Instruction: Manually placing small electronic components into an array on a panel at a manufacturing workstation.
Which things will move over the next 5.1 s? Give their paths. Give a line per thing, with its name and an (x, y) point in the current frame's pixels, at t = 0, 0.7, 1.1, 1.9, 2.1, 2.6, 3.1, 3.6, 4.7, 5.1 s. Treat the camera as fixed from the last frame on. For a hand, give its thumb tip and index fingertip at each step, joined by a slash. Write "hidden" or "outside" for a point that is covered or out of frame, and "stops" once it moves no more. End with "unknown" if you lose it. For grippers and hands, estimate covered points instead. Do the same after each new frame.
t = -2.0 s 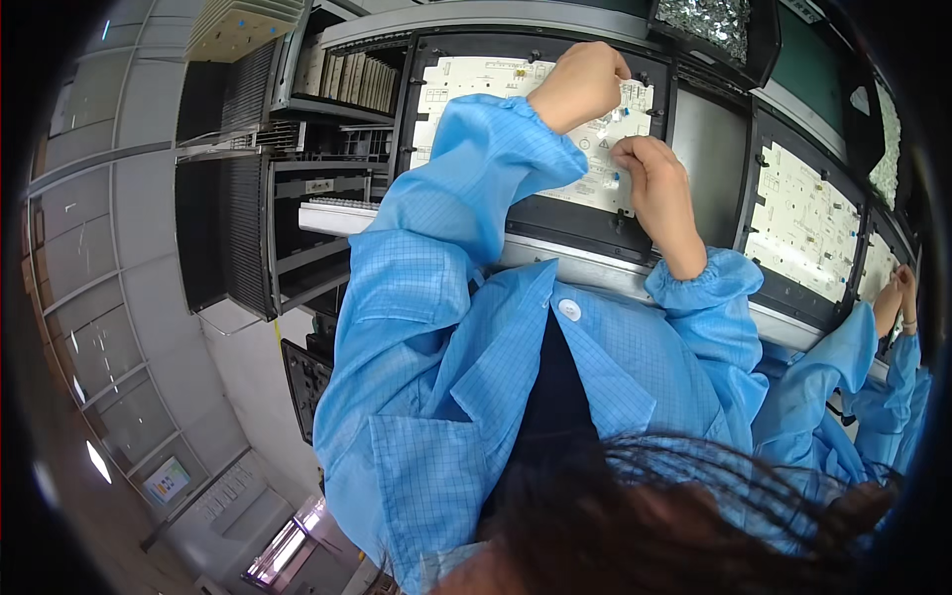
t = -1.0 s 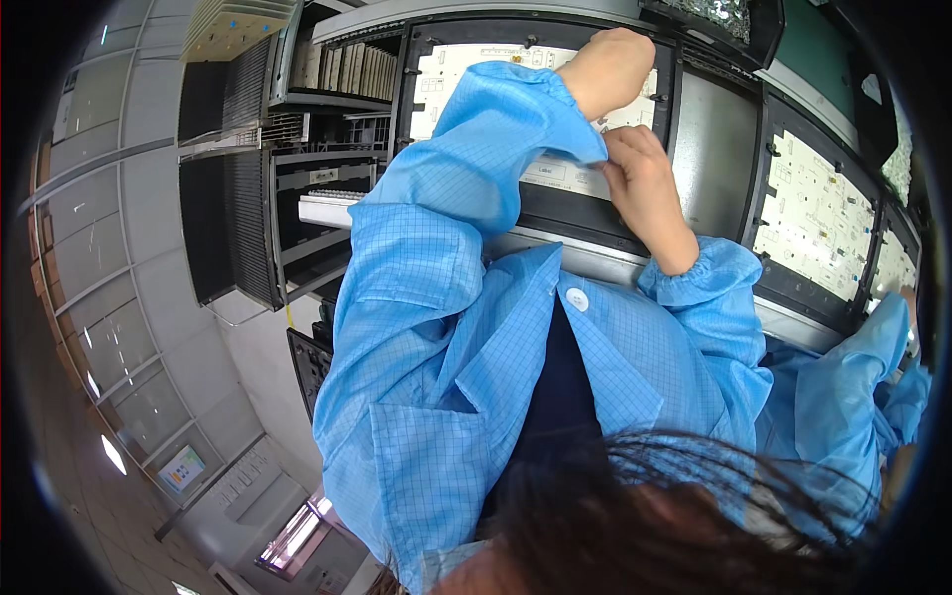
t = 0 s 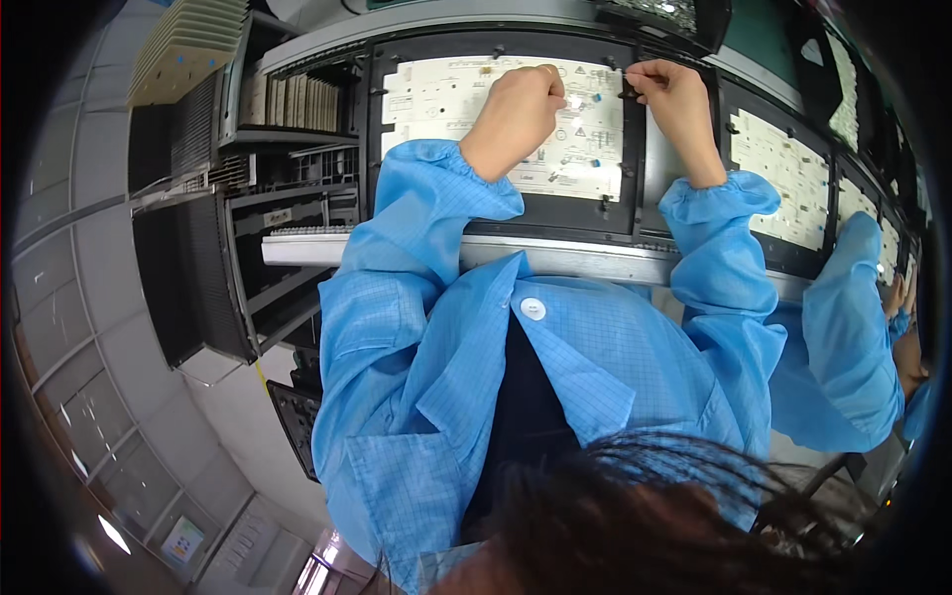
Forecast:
left hand: (562, 101)/(558, 96) (533, 87)/(538, 81) (547, 66)/(551, 59) (586, 67)/(584, 63) (594, 85)/(601, 78) (575, 113)/(577, 106) (574, 105)/(575, 102) (533, 108)/(531, 108) (601, 137)/(602, 132) (577, 110)/(588, 97)
right hand: (632, 75)/(630, 69) (612, 68)/(621, 53) (609, 75)/(611, 60) (643, 88)/(646, 90) (650, 96)/(650, 92) (640, 74)/(637, 63) (628, 70)/(639, 57) (624, 72)/(630, 60) (670, 117)/(666, 112) (648, 129)/(643, 120)

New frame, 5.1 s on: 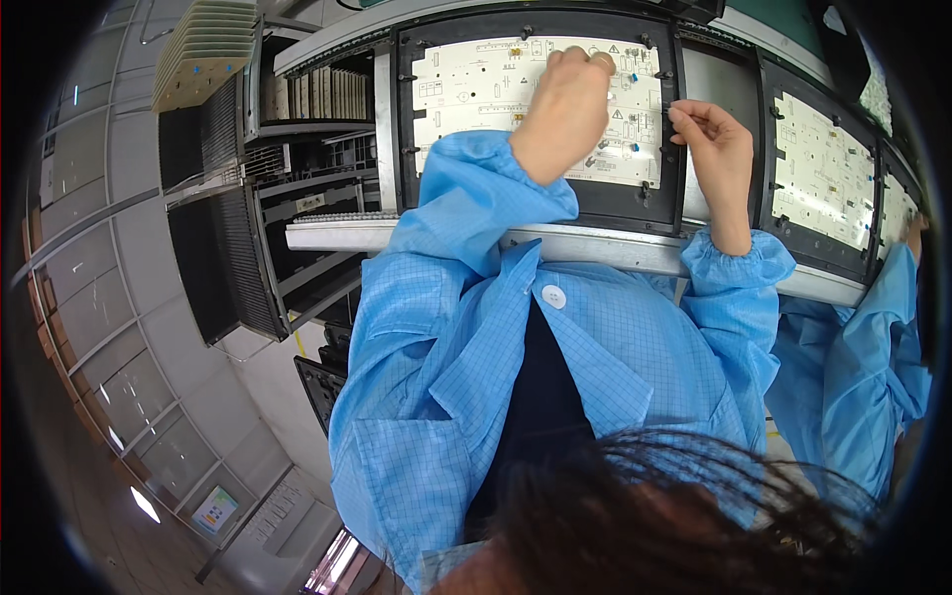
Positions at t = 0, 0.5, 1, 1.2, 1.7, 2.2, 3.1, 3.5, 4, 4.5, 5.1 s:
black carrier tray with white circuit board: (535, 110) (535, 110) (535, 110) (535, 110) (535, 110) (535, 110) (535, 110) (535, 110) (535, 110) (535, 110) (601, 106)
left hand: (599, 90)/(610, 76) (601, 96)/(606, 82) (565, 84)/(570, 80) (589, 101)/(595, 97) (634, 120)/(633, 109) (635, 120)/(635, 112) (594, 140)/(594, 123) (593, 142)/(600, 135) (583, 143)/(590, 137) (627, 79)/(639, 75) (434, 123)/(447, 93)
right hand: (677, 110)/(672, 101) (658, 115)/(658, 105) (657, 119)/(655, 105) (623, 147)/(618, 136) (703, 126)/(701, 115) (696, 125)/(696, 118) (676, 123)/(678, 108) (663, 131)/(658, 120) (672, 39)/(667, 29) (715, 128)/(722, 113) (738, 139)/(747, 134)

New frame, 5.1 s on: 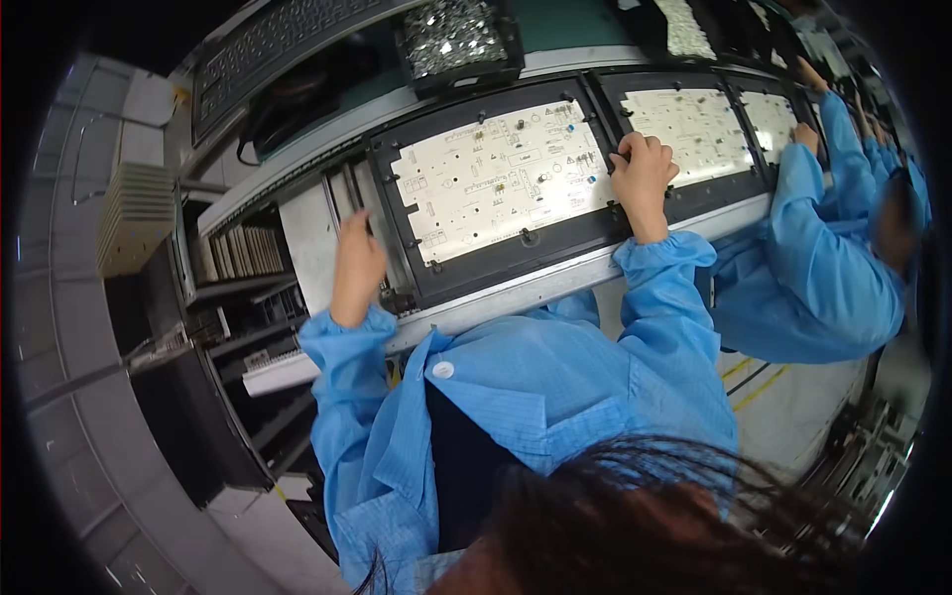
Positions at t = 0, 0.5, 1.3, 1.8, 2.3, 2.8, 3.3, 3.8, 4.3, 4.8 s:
black carrier tray with white circuit board: (503, 178) (510, 172) (579, 162) stops
black carrier tray with cutouts: (308, 516) (308, 516) (388, 551) (382, 561) (332, 311) (340, 249) (362, 240) (356, 235) (363, 237) (369, 239)
left hand: (365, 241)/(370, 211) (444, 232)/(444, 225) (427, 584)/(444, 580) outside/(432, 594) (254, 362)/(273, 368) (252, 308)/(267, 322) (264, 307)/(276, 326) (262, 298)/(262, 311) (272, 296)/(273, 314) (284, 305)/(280, 312)
right hand: (619, 157)/(624, 148) (601, 162)/(598, 147) (376, 497)/(359, 487) (372, 475)/(344, 464) (471, 234)/(455, 201) (462, 232)/(457, 194) (513, 198)/(489, 145) (704, 30)/(705, 20) (695, 21)/(693, 17) (688, 15)/(679, 3)

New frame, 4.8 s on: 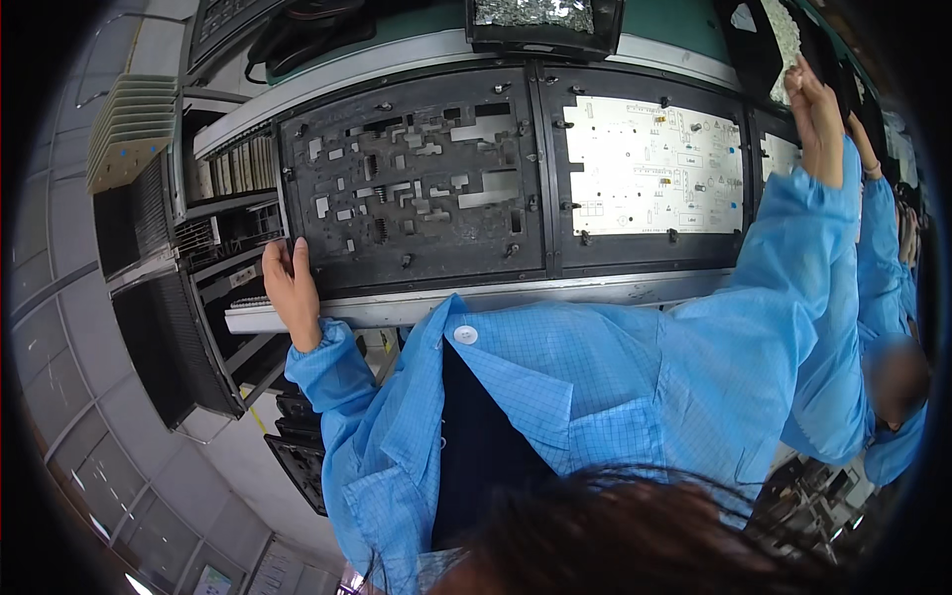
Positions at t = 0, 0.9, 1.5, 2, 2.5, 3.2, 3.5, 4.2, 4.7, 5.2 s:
left hand: (299, 240)/(292, 246) (267, 248)/(281, 237) (266, 248)/(281, 237) (263, 249)/(280, 238) (264, 248)/(280, 239) (263, 247)/(281, 241) (263, 248)/(281, 242) (261, 247)/(280, 240) (260, 248)/(278, 242) (267, 256)/(278, 247)
right hand: (801, 71)/(795, 54) (706, 140)/(709, 138) (704, 137)/(709, 138) (744, 211)/(744, 198) (724, 221)/(726, 208) (729, 207)/(720, 200) (725, 204)/(718, 197) (723, 207)/(722, 194) (714, 203)/(718, 202) (718, 202)/(719, 205)

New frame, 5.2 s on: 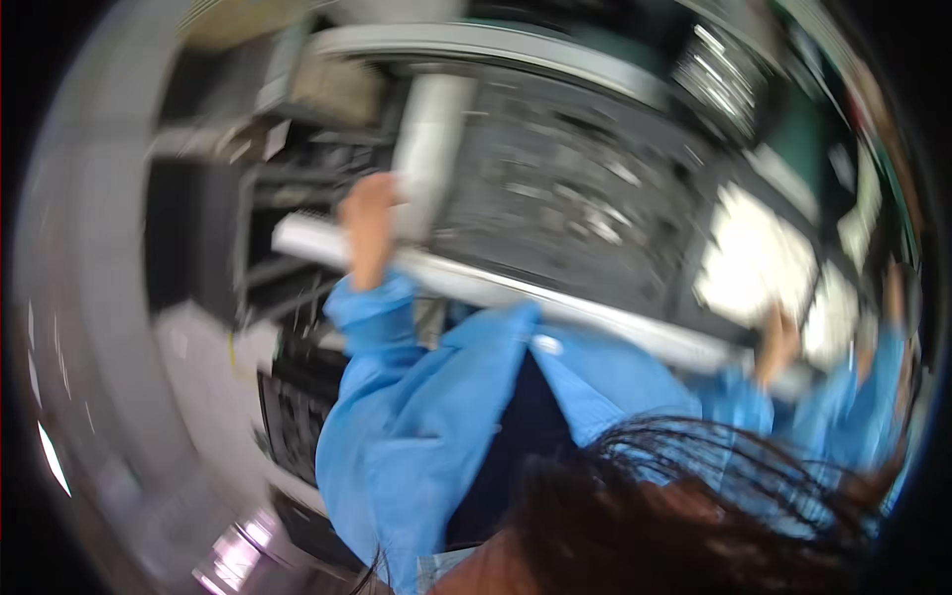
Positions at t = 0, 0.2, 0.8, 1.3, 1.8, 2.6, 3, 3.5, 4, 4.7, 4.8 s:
yellow circuit board: hidden hidden (225, 25) (225, 25) (293, 258) (639, 185) (622, 198) stops
left hand: (386, 189)/(395, 185) (409, 168)/(417, 165) (286, 1)/(244, 27) outside/(236, 12) (331, 253)/(228, 176) (546, 106)/(574, 68) (527, 125)/(561, 86) (554, 93)/(554, 78) (551, 101)/(556, 93) (537, 125)/(542, 113) (539, 134)/(546, 119)
right hand: (773, 301)/(771, 303) (788, 307)/(788, 309) (794, 307)/(806, 299) (777, 285)/(787, 276) (464, 180)/(400, 119) (749, 201)/(758, 161) (733, 200)/(735, 167) (733, 167)/(737, 158) (679, 141)/(686, 126) (610, 284)/(615, 262) (598, 290)/(609, 276)

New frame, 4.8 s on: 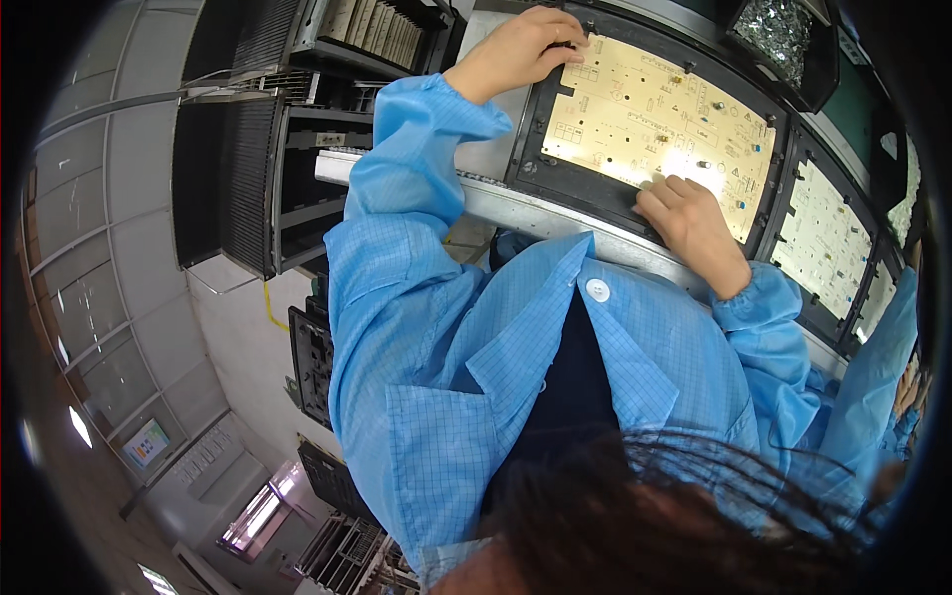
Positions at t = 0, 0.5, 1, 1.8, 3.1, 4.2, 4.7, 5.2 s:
left hand: (572, 61)/(579, 47) (542, 121)/(547, 116) (534, 155)/(544, 147) (531, 127)/(522, 98) (653, 147)/(647, 123) (735, 108)/(728, 102) (739, 112)/(734, 105) (746, 117)/(738, 111)
right hand: (636, 220)/(648, 206) (721, 218)/(735, 206) (749, 219)/(758, 220) (779, 151)/(778, 140) (731, 133)/(724, 122) (782, 194)/(776, 186) (789, 209)/(784, 201) (798, 200)/(791, 192)

